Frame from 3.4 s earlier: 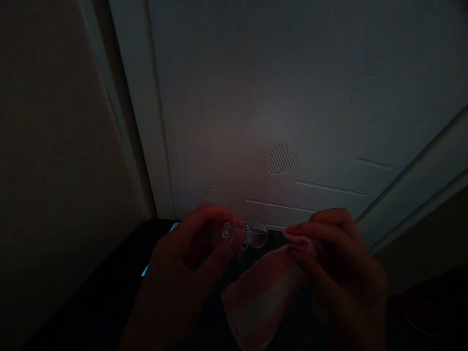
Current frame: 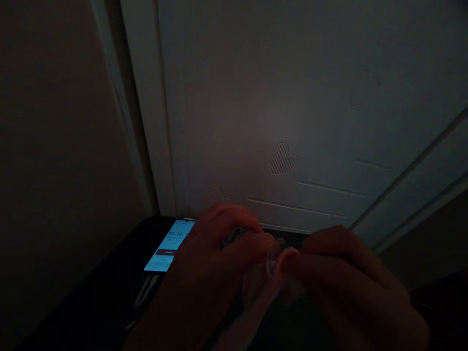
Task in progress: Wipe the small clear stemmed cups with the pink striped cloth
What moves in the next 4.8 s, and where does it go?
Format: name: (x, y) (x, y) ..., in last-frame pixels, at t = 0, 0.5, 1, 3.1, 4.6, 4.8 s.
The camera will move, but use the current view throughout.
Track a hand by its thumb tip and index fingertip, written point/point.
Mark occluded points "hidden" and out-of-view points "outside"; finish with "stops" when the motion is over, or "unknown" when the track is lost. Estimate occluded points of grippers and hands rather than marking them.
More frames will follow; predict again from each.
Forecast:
small clear stemmed cup: (269, 261) (260, 238) hidden (246, 240) (275, 252) (280, 251)
pink and white striped cloth: (262, 292) (268, 295) (264, 306) (259, 299) (281, 285) (288, 282)
left hand: (257, 252)/(271, 260) (257, 239)/(270, 253) unknown
right hand: (295, 270)/(284, 273) (298, 260)/(288, 263) (305, 270)/(296, 277) (257, 259)/(260, 252) (337, 252)/(312, 233) (292, 255)/(280, 226)

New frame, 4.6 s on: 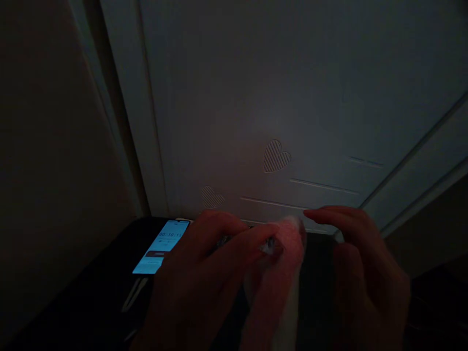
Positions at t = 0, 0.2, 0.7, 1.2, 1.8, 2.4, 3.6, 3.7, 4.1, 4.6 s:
small clear stemmed cup: (271, 247) (277, 246) (273, 252) (284, 254) (285, 243) (290, 258) (282, 247) (279, 247) (271, 224) (273, 224)
pink and white striped cloth: (278, 283) (286, 279) (299, 281) (302, 284) (305, 290) (302, 290) (299, 286) (297, 287) (287, 287) (289, 290)
left hand: (253, 247)/(272, 236) (258, 252)/(272, 243) (262, 257)/(273, 241) (266, 260)/(265, 242) (285, 233)/(287, 210) (251, 261)/(265, 262) (263, 267)/(261, 250) (263, 267)/(259, 248) (255, 247)/(246, 231) (251, 241)/(251, 234)
right hand: (339, 244)/(311, 225) (289, 250)/(276, 218) (303, 248)/(291, 239) (329, 242)/(296, 237) (313, 245)/(297, 231) (331, 233)/(293, 239) (318, 232)/(287, 229) (318, 232)/(289, 227) (308, 223)/(296, 220) (320, 243)/(298, 234)

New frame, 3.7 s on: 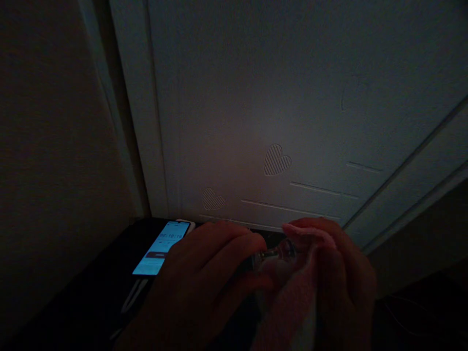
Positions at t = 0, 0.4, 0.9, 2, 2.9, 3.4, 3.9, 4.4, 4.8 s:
small clear stemmed cup: (278, 252) (271, 230) (272, 230) (278, 236) (276, 234) (276, 242) (266, 235) (280, 235) (282, 236)
pink and white striped cloth: (294, 291) (285, 290) (287, 293) (276, 295) (277, 297) (271, 301) (249, 297) (264, 293) (269, 290)
left hand: (262, 271)/(259, 252) (255, 251)/(247, 236) (251, 245)/(252, 239) (256, 257)/(257, 236) (250, 256)/(256, 243) (264, 262)/(268, 256) unknown
right hand: (315, 238)/(287, 233) (305, 229)/(295, 226) (317, 248)/(295, 241) (302, 247)/(295, 240) (302, 234)/(296, 236) (302, 230)/(290, 235) (284, 241)/(284, 242) (299, 238)/(294, 237) (303, 242)/(299, 240)

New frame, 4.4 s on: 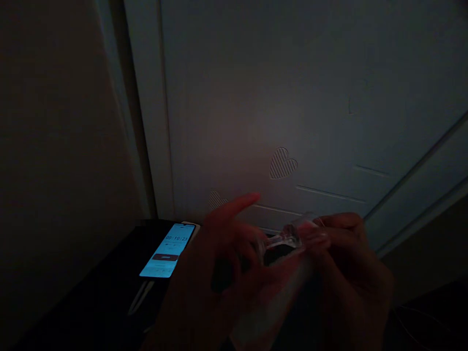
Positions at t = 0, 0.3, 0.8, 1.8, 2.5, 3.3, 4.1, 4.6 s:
small clear stemmed cup: (287, 237) (289, 239) (286, 241) (285, 240) (261, 257) (249, 239) (265, 254) (262, 248)
pink and white striped cloth: (272, 294) (277, 292) (276, 295) (276, 290) (275, 299) (287, 299) (272, 306) (283, 292)
left hand: (269, 254)/(262, 203) (254, 255)/(266, 239) (271, 248)/(266, 262) unknown
right hand: (307, 241)/(302, 239) (310, 245)/(307, 243) (307, 248)/(306, 246) (313, 253)/(306, 247) (293, 265)/(282, 252) (324, 259)/(310, 256) (302, 257)/(302, 257) (313, 245)/(309, 246)

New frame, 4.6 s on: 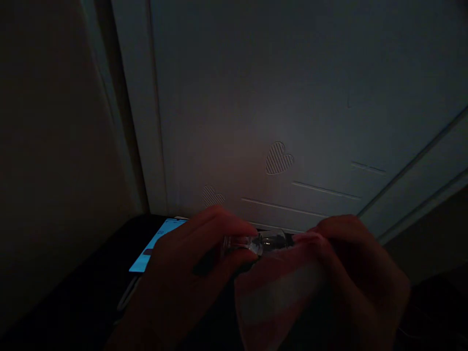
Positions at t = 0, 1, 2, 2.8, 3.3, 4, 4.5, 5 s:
small clear stemmed cup: (256, 244) (249, 255) (232, 240) (258, 257) (259, 259) (251, 252) (243, 253) (234, 235)
pink and white striped cloth: (276, 291) (258, 316) (268, 294) (272, 305) (269, 305) (265, 302) (265, 308) (262, 303)
left hand: (249, 245)/(253, 241) (259, 241)/(247, 252) (244, 223)/(253, 246) (266, 260)/(271, 265) (269, 265)/(280, 277) (257, 258)/(268, 255) (271, 257)/(261, 233) (272, 235)/(256, 210)
right hand: (309, 241)/(305, 242) (281, 255)/(283, 257) (301, 242)/(301, 246) (289, 254)/(285, 260) (291, 252)/(289, 258) (295, 250)/(290, 248) (295, 253)/(290, 254) (291, 261)/(278, 262)

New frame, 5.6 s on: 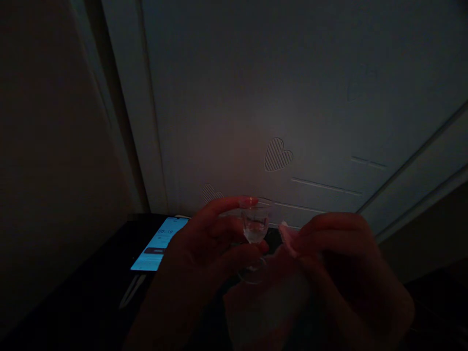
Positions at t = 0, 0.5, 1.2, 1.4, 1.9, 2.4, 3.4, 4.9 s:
small clear stemmed cup: (254, 238) (258, 241) (264, 245) (263, 245) (262, 244) (261, 240) (259, 239) (277, 231)
pink and white striped cloth: (266, 297) (259, 305) (266, 315) (264, 316) (284, 295) (266, 293) (274, 301) (279, 286)
right hand: (297, 245)/(299, 251) (279, 259)/(281, 264) (278, 275)/(271, 285) (282, 275)/(273, 286) (327, 245)/(330, 249) (298, 252)/(298, 247) (292, 250)/(288, 251) (301, 235)/(303, 237)

